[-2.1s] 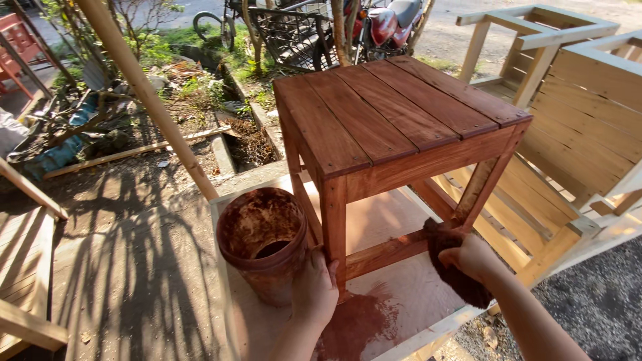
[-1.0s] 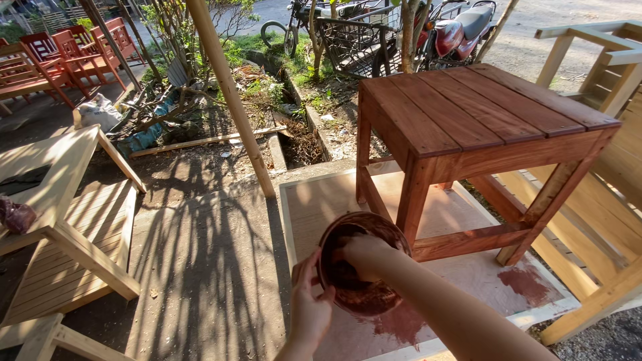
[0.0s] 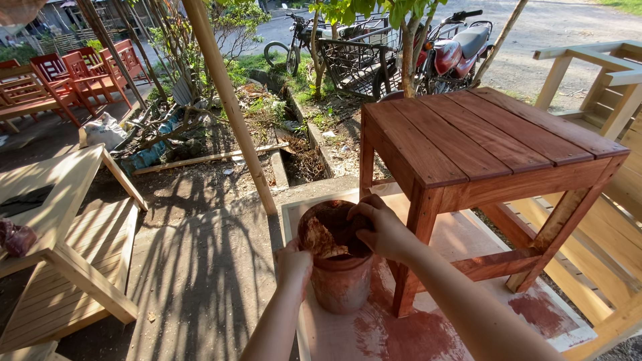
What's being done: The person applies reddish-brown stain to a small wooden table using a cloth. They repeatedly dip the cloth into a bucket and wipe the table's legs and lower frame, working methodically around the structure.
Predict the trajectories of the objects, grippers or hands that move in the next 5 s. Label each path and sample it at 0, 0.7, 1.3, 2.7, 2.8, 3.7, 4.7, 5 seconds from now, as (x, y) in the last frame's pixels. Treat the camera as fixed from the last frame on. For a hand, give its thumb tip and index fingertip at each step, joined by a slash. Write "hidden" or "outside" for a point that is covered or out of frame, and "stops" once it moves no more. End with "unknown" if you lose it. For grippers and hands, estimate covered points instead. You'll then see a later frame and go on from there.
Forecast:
stain-soaked brown cloth: (355, 227) (338, 216) (349, 227) (385, 283) (407, 294) (398, 250) (415, 260) (419, 267)
left hand: (311, 253)/(302, 234) (320, 184)/(347, 192) (337, 205)/(344, 209) (366, 230)/(370, 228) (390, 235)/(383, 232) (364, 270)/(365, 235) (366, 290)/(369, 247) (377, 304)/(377, 257)
right hand: (359, 235)/(350, 216) (326, 237)/(337, 206) (343, 206)/(347, 219) (383, 259)/(368, 238) (404, 276)/(385, 251) (403, 239)/(393, 224) (414, 278)/(415, 241) (407, 284)/(394, 263)

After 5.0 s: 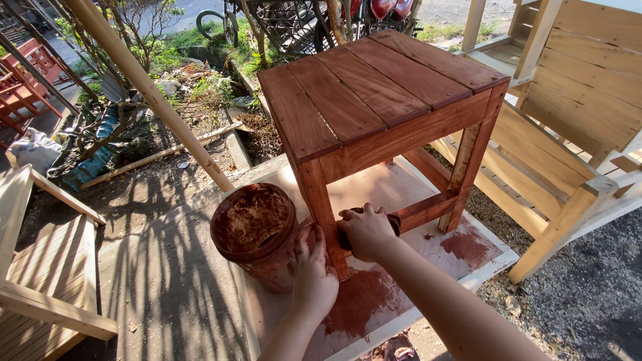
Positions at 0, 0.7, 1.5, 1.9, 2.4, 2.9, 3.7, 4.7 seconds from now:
stain-soaked brown cloth: (363, 227) (368, 211) (411, 206) (428, 201) (354, 235) (409, 267) (362, 233) (344, 244)
left hand: (325, 271)/(319, 227) (324, 271)/(313, 227) (313, 271)/(296, 237) (325, 276)/(316, 241) (327, 273)/(321, 236) (329, 272)/(318, 237) (328, 277)/(320, 235) (307, 253)/(313, 235)
right hand: (354, 246)/(340, 228) (359, 228)/(356, 198) (424, 221)/(408, 194) (434, 222)/(426, 189) (350, 271)/(338, 233) (410, 281)/(401, 251) (365, 248)/(356, 233) (340, 265)/(338, 242)

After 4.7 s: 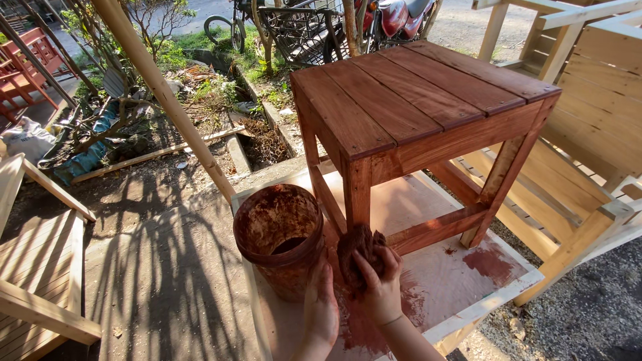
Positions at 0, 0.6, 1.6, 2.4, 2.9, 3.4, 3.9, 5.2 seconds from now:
stain-soaked brown cloth: (359, 255) (366, 278) (412, 200) (360, 178) (491, 141) (511, 138) (389, 173) (373, 169)
left hand: (322, 262)/(327, 244) (334, 267)/(322, 250) (402, 248)/(395, 220) (311, 226)/(312, 218) (341, 222)/(338, 216) (316, 231)/(315, 222) (298, 239)/(296, 230) (326, 239)/(327, 231)
right hand: (353, 276)/(354, 252) (372, 305)/(347, 290) (406, 207)/(443, 174) (352, 202)/(348, 189) (484, 156)/(498, 132) (504, 129)/(533, 117) (364, 189)/(384, 169) (368, 194)/(360, 182)

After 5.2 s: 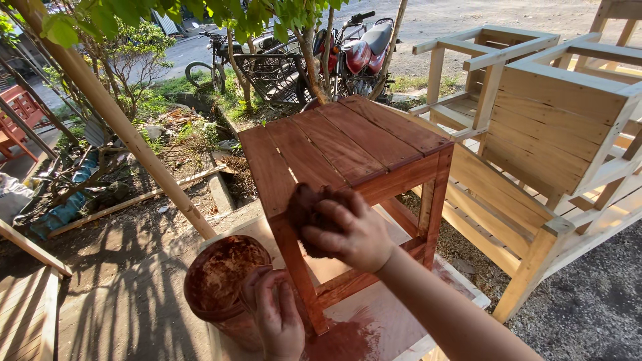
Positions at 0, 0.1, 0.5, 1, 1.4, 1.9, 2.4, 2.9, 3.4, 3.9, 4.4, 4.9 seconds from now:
stain-soaked brown cloth: (316, 216) (351, 199) (446, 185) (433, 268) (424, 294) (390, 288) (406, 228) (401, 241) (387, 243) (376, 240) (391, 239) (396, 216)
left hand: (285, 283)/(285, 275) (297, 283)/(297, 275) (332, 286)/(332, 278) (344, 307)/(344, 297) (390, 296)/(367, 280) (383, 272)/(386, 262) (403, 210)/(384, 199) (418, 255)/(396, 230) (384, 222)/(366, 219) (400, 249)/(392, 240) (405, 240)/(395, 226) (405, 207)/(394, 192)
right hand: (315, 238)/(302, 230) (340, 220)/(337, 208) (437, 199)/(451, 179) (424, 275)/(435, 252) (431, 279)/(427, 260) (402, 261)/(394, 254) (446, 193)/(433, 179) (431, 202)/(418, 184) (437, 194)/(416, 183) (428, 207)/(416, 188) (421, 206)/(410, 188) (418, 206)/(410, 187)

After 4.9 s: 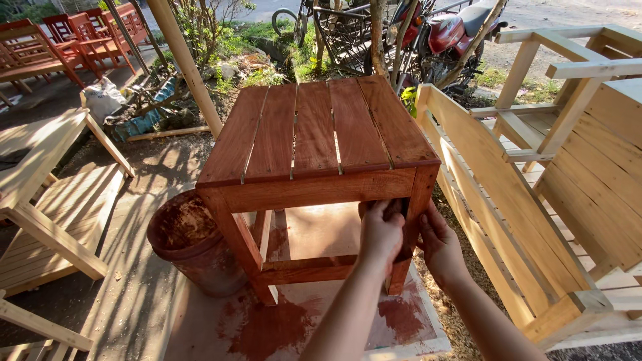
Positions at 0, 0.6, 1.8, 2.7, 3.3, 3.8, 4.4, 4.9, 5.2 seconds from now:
stain-soaked brown cloth: (391, 221) (386, 234) (287, 246) (295, 238) (356, 317) (290, 298) (297, 302) (317, 306) (336, 298)
left hand: (403, 214)/(400, 195) (391, 250)/(390, 214) (263, 215)/(257, 208) (272, 214)/(260, 205) (279, 283)/(267, 267) (282, 287)/(280, 297) (281, 289)/(279, 296) stops
right hand: (423, 218)/(423, 195) (435, 229)/(441, 209) (281, 269)/(287, 225) (283, 252)/(291, 220) (350, 309)/(357, 286) (273, 306)/(272, 285) (289, 310)/(287, 299) (303, 328)/(304, 316) (332, 312)/(335, 282)

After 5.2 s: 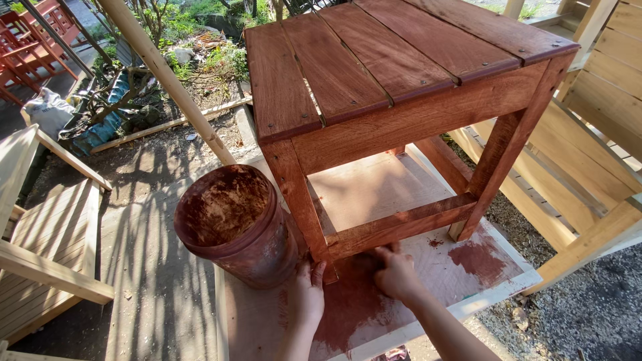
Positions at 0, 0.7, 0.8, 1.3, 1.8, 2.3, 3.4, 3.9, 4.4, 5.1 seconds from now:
stain-soaked brown cloth: (379, 263) (353, 271) (349, 282) (403, 277) (415, 236) (394, 237) (427, 244) (442, 256) (417, 258) (371, 223)
left hand: (321, 263)/(315, 271) (317, 266)/(312, 270) (321, 272)/(308, 270) (402, 260)/(390, 259) (440, 244)/(431, 229) (407, 232)/(402, 225) (435, 226)/(435, 219) (452, 252)/(442, 230) (415, 258)/(415, 244) (318, 235)/(313, 225)
right hand: (380, 277)/(374, 247) (359, 299)/(347, 282) (371, 305)/(351, 280) (466, 236)/(443, 244) (445, 206)/(425, 202) (448, 212)/(433, 201) (449, 207)/(434, 201) (451, 202)/(435, 197) (426, 251)/(412, 229) (349, 241)/(343, 233)

